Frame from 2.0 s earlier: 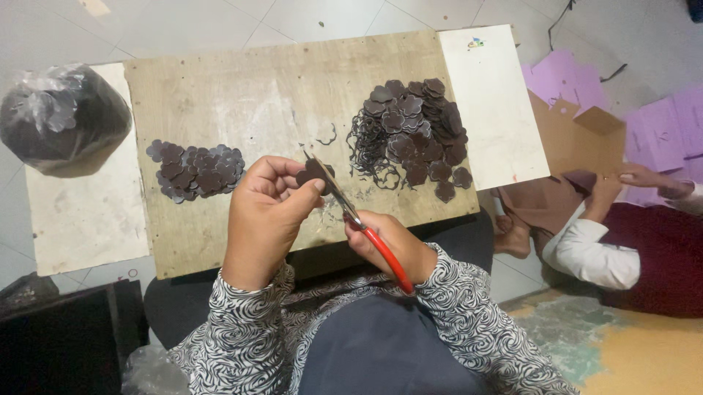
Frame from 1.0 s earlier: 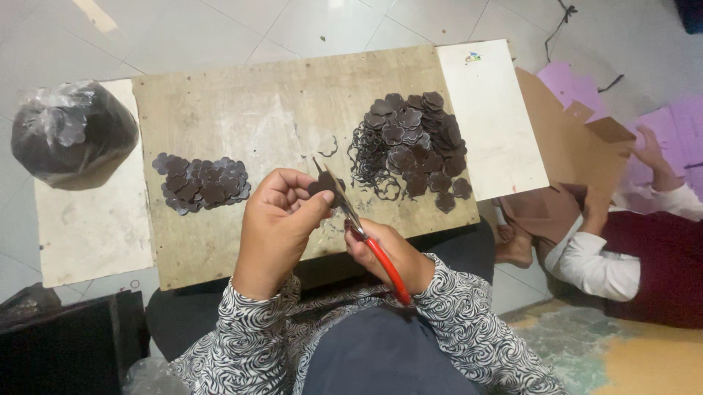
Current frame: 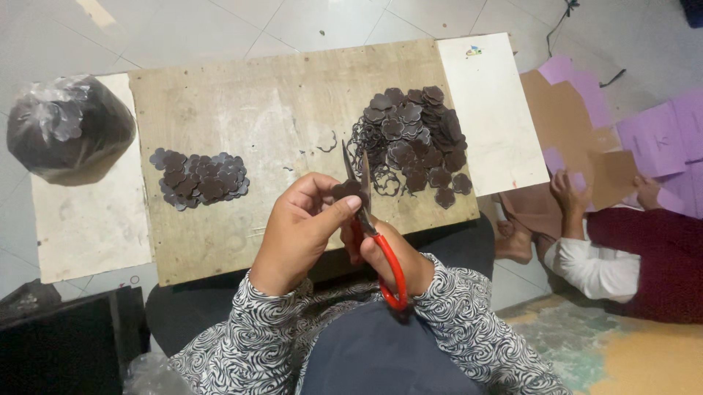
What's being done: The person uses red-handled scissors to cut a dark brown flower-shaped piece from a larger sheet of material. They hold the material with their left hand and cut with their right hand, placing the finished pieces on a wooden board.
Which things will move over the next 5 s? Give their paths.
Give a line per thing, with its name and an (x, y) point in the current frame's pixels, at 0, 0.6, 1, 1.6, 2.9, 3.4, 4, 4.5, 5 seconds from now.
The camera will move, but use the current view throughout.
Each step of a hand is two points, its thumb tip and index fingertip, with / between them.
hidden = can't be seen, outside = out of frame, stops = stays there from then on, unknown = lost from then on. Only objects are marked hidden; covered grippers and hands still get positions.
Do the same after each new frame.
dark brown flower-shaped piece: (349, 194) (351, 193) (354, 191) (347, 188) (317, 180) (324, 181) (327, 182) (323, 178) (322, 175)
left hand: (352, 200)/(346, 199) (355, 196)/(345, 204) (354, 192)/(345, 200) (348, 190)/(343, 198) (322, 190)/(316, 176) (332, 190)/(322, 175) (332, 189)/(319, 173) (326, 188)/(313, 173) (321, 184)/(308, 170)
right hand: (371, 244)/(345, 241) (370, 242)/(344, 242) (367, 229)/(350, 250) (374, 242)/(344, 248) (355, 250)/(344, 247) (355, 249)/(345, 245) (360, 243)/(348, 251) (358, 241)/(353, 251) (354, 237)/(351, 249)

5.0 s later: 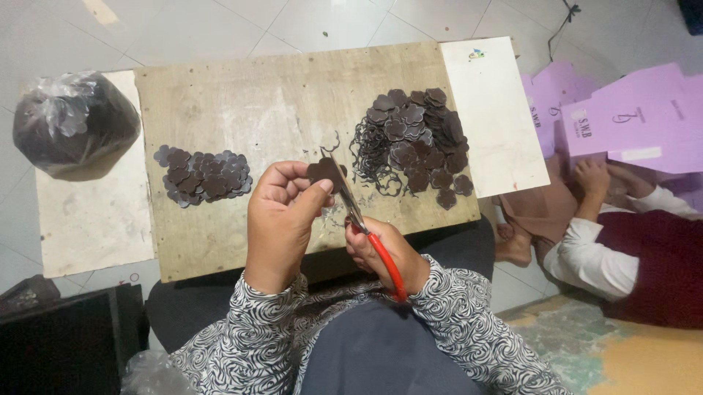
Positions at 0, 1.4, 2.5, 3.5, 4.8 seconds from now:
dark brown flower-shaped piece: (325, 174) (335, 187) (339, 196) (347, 197) (327, 191)
left hand: (324, 183)/(311, 169) (336, 194)/(329, 189) (338, 198)/(339, 200) (339, 194)/(340, 191) (332, 189)/(332, 196)
right hand: (356, 236)/(352, 249) (362, 246)/(347, 249) (369, 244)/(347, 250) (367, 236)/(340, 233) (366, 241)/(354, 250)

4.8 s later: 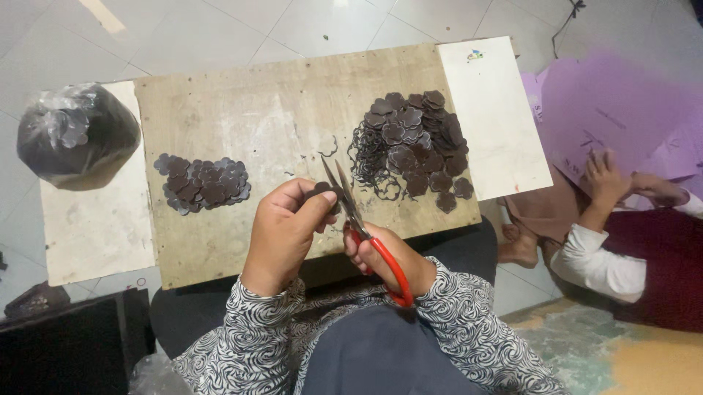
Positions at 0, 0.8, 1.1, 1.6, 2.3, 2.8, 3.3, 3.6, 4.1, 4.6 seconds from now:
red-handled scissors: (358, 227) (378, 217) (402, 202) (436, 193) (450, 178) stops
dark brown flower-shaped piece: (324, 196) (330, 192) (269, 186) hidden hidden hidden hidden hidden hidden hidden
heap of thin dark brown trimmings: (370, 161) (370, 161) (370, 161) (370, 161) (374, 156) (374, 156) (376, 153) stops
left hand: (329, 195)/(330, 202) (329, 194)/(335, 193) (274, 187)/(264, 178) (341, 228)/(281, 192) (398, 175)/(349, 130) (364, 161)/(311, 139) (395, 162)/(371, 126) (386, 154)/(375, 137) stops
right hand: (364, 247)/(353, 255) (382, 225)/(363, 235) (404, 208)/(386, 224) (437, 191)/(419, 207) (434, 175)/(429, 189) (430, 172)/(426, 186) stops

